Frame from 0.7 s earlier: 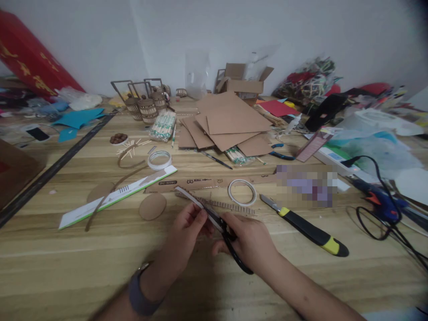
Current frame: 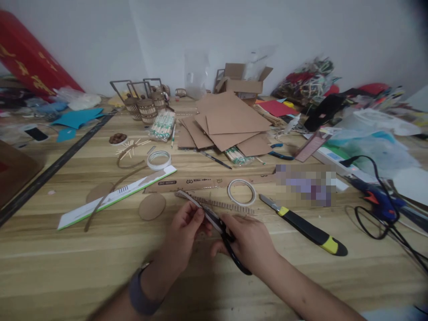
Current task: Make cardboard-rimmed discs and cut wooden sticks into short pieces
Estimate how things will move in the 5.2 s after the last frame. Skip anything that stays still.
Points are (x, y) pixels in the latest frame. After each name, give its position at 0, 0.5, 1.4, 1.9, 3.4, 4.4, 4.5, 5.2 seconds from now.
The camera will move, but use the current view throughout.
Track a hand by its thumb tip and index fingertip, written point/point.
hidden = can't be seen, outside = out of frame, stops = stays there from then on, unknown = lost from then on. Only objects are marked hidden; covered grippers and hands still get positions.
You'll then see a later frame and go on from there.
black scissors: (224, 231) (223, 232) (257, 243) (273, 237) stops
corrugated cardboard strip with tape: (211, 221) (212, 223) (197, 251) (171, 245) (226, 217) (261, 222) stops
left hand: (210, 207)/(206, 214) (213, 209)/(209, 217) (193, 203)/(189, 213) (180, 196)/(190, 204) (206, 205)/(203, 217) (211, 216)/(209, 224) stops
right hand: (209, 238)/(221, 229) (210, 235)/(221, 231) (267, 239)/(244, 226) (244, 211)/(241, 208) (247, 218)/(250, 229) (215, 217)/(209, 214) stops

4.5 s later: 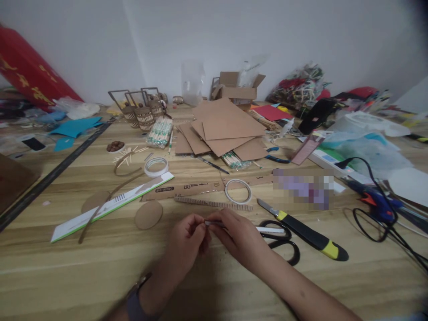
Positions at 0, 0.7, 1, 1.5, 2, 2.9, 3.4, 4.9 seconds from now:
corrugated cardboard strip with tape: (257, 228) (258, 229) (260, 229) (261, 228) (261, 228) (259, 228) (260, 228) (208, 203)
left hand: (208, 225)/(207, 233) (208, 223)/(205, 231) (208, 225)/(207, 233) (207, 232)/(211, 240) (206, 234)/(211, 242) (206, 235)/(212, 243) (206, 235)/(212, 242) (172, 208)/(169, 205)
right hand: (212, 225)/(206, 223) (214, 223)/(208, 221) (214, 224)/(210, 225) (215, 227)/(216, 233) (218, 228)/(217, 234) (220, 229)/(218, 235) (220, 228)/(218, 235) (272, 186)/(273, 191)

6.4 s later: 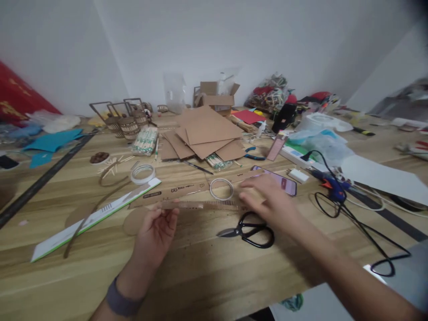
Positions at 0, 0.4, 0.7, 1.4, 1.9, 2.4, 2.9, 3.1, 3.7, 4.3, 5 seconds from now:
corrugated cardboard strip with tape: (199, 206) (186, 204) (239, 268) (232, 235) (205, 234) (207, 233) (207, 234) (207, 234) (207, 235) (204, 239) (203, 237)
round cardboard disc: (134, 221) (134, 221) (137, 220) (148, 213) (182, 225) (192, 230) (192, 232) (192, 232) (195, 233) (191, 235) (191, 235)
left hand: (163, 210)/(159, 205) (154, 207)/(155, 207) (140, 222)/(129, 218) (154, 213)/(152, 208) (185, 226)/(189, 224) (190, 236)/(196, 235) (189, 237)/(196, 236) (189, 238)/(196, 237) (188, 239)/(195, 240) (173, 244)/(182, 234) (170, 245)/(175, 251)
right hand: (243, 192)/(240, 186) (204, 208)/(201, 208) (253, 266)/(245, 271) (240, 238)/(240, 244) (210, 234)/(210, 236) (210, 234)/(210, 235) (209, 234)/(210, 236) (209, 233)/(210, 235) (209, 238)/(208, 236) (203, 232)/(204, 235) (205, 232)/(205, 235)

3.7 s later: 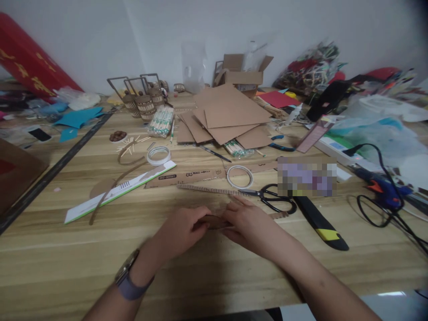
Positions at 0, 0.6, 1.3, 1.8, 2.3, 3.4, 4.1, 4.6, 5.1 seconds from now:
corrugated cardboard strip with tape: (223, 225) (219, 227) (218, 226) (218, 227) (228, 219) (231, 205) (233, 208) (232, 210) (231, 212)
round cardboard disc: (211, 221) (206, 222) (206, 222) (207, 223) (215, 204) (188, 193) (194, 201) (200, 207) (202, 211)
left hand: (203, 225)/(210, 227) (187, 227)/(196, 219) (184, 228)/(189, 234) (187, 231)/(189, 236) (211, 213)/(207, 200) (192, 193)/(190, 190) (196, 201)/(197, 196) (202, 209)/(203, 204) (205, 214)/(207, 208)
right hand: (223, 228)/(223, 225) (218, 221)/(219, 224) (220, 221)/(220, 224) (221, 219)/(220, 224) (228, 206)/(228, 213) (223, 206)/(224, 202) (227, 210)/(228, 207) (226, 212)/(226, 208) (221, 216)/(222, 212)

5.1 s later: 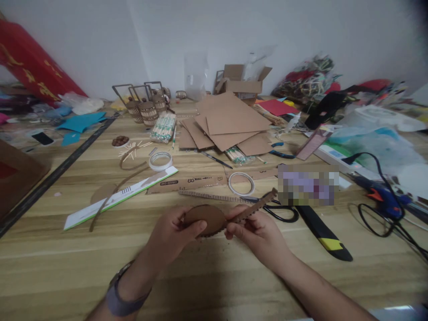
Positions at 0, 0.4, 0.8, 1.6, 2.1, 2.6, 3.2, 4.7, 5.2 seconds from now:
corrugated cardboard strip with tape: (234, 220) (230, 224) (228, 225) (225, 227) (225, 230) (221, 239) (218, 236) (212, 229) (221, 239)
round cardboard disc: (205, 219) (206, 224) (205, 219) (205, 223) (206, 226) (207, 225) (208, 225) (213, 238) (211, 234)
left hand: (208, 222)/(210, 215) (208, 227)/(211, 221) (212, 221)/(210, 213) (211, 227)/(209, 223) (211, 231)/(209, 227) unknown
right hand: (224, 224)/(225, 220) (218, 231)/(221, 229) (215, 230)/(219, 230) (229, 218)/(230, 216) (226, 223)/(227, 220) (222, 227)/(232, 236) (228, 219)/(226, 211) (222, 228)/(220, 229) (227, 239)/(220, 236)

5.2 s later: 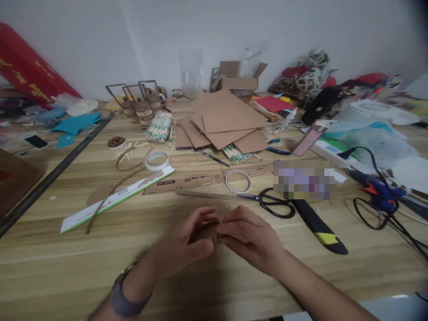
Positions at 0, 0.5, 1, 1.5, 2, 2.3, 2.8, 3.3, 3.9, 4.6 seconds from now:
corrugated cardboard strip with tape: (216, 237) (210, 229) (207, 231) (207, 229) (209, 230) (210, 231) (211, 235) (215, 238) (213, 240) (207, 237)
left hand: (211, 241)/(216, 211) (217, 241)/(219, 221) (216, 241)/(220, 228) (213, 238)/(222, 228) (212, 236)/(218, 231) (212, 237)/(216, 235) (212, 241)/(218, 234) (217, 244)/(217, 228) (218, 245)/(220, 230) (219, 248)/(220, 239)
right hand: (222, 237)/(215, 235) (220, 233)/(212, 230) (218, 233)/(210, 233) (218, 233)/(212, 230) (215, 234)/(211, 232) (214, 233)/(209, 230) (211, 242)/(206, 236) (218, 240)/(214, 239) (216, 244)/(211, 239) (215, 249)/(208, 246)

